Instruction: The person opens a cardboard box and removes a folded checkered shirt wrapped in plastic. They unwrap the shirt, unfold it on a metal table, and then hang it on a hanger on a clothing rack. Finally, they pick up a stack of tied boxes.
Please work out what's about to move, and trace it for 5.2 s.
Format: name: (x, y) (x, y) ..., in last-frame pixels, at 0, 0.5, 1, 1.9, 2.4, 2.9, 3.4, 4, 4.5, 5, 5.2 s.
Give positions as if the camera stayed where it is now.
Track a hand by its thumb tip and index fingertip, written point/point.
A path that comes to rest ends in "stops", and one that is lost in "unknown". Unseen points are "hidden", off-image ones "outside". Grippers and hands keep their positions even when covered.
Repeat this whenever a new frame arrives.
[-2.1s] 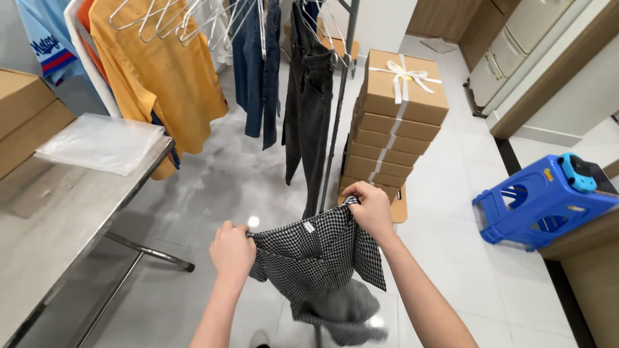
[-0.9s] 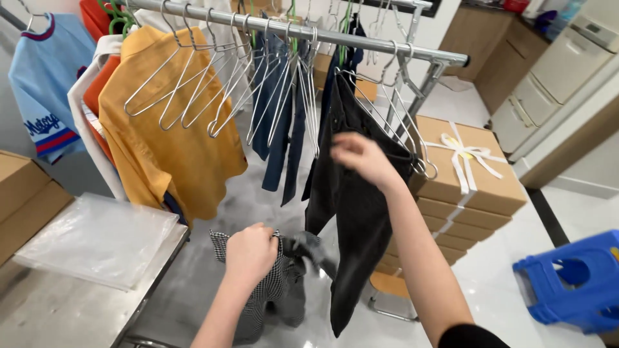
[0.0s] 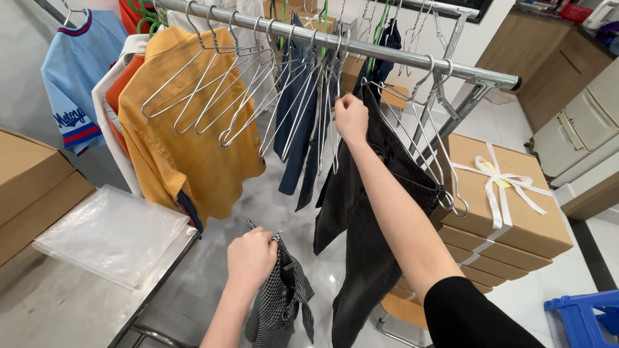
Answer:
black and white checkered shirt: (279, 295) (273, 304) (250, 305) (212, 339) (230, 341) (229, 320) (221, 309) (231, 314) (255, 307) (262, 304) (255, 309)
silver wire hanger: (336, 116) (366, 153) (390, 251) (319, 290) (267, 278) (269, 277) (247, 249) (199, 282) (223, 280) (235, 279) (234, 282)
left hand: (268, 243)/(263, 256) (256, 244)/(258, 246) (243, 240)/(243, 243) (218, 248)/(214, 250) (261, 257)/(264, 258) (267, 266)/(256, 264) (247, 240)/(230, 251) (201, 274)/(181, 288) (221, 275)/(214, 285) (240, 275)/(236, 284) (242, 275)/(234, 284)
right hand: (339, 99)/(337, 112) (370, 139)/(363, 142) (418, 264)/(409, 260) (363, 287)/(355, 290) (300, 279)/(295, 282) (300, 267)/(294, 270) (283, 284)/(288, 279) (329, 249)/(325, 252) (330, 240)/(328, 253) (294, 279)/(294, 281) (306, 266)/(305, 247)

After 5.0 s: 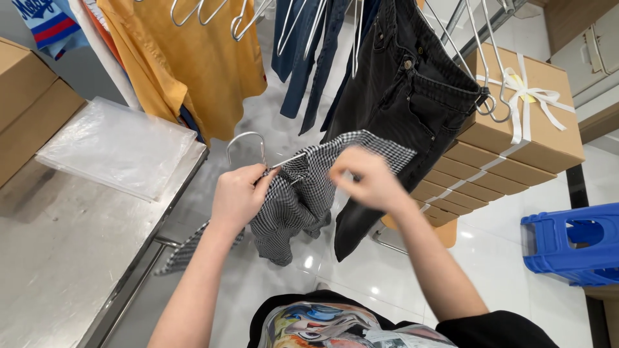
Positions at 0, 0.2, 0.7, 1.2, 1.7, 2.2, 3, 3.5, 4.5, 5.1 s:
black and white checkered shirt: (295, 198) (290, 199) (303, 212) (361, 219) (384, 171) (363, 106) (353, 129) stops
silver wire hanger: (271, 172) (273, 172) (321, 168) (406, 169) (449, 77) outside outside hidden hidden hidden
left hand: (271, 172)/(268, 181) (276, 170)/(267, 179) (249, 165)/(243, 167) (304, 156)/(291, 131) (334, 165)/(327, 155) (314, 168)/(306, 161) (269, 202)/(263, 197) (138, 291)/(134, 292) outside outside
right hand: (330, 172)/(331, 174) (341, 161)/(340, 143) (383, 177)/(394, 193) (448, 204)/(434, 214) (442, 108)/(430, 106) (420, 2)/(413, 15) (338, 118)/(335, 107) (162, 270)/(157, 249) (186, 339)/(171, 323) outside

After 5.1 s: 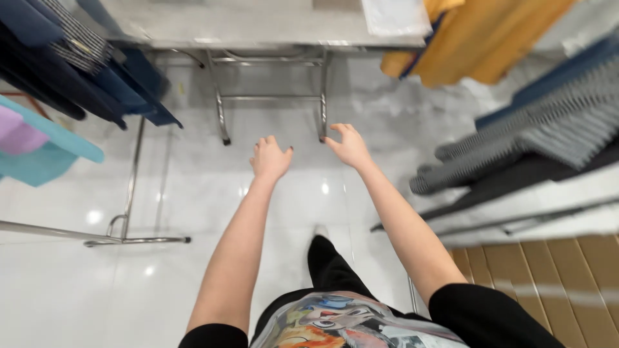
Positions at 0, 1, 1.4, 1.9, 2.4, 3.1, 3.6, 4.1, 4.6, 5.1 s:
left hand: (289, 149)/(274, 144) (369, 291)/(348, 276) outside/(387, 345) outside outside outside outside outside outside outside
right hand: (325, 139)/(331, 128) (419, 309)/(419, 283) outside outside outside outside outside outside outside outside

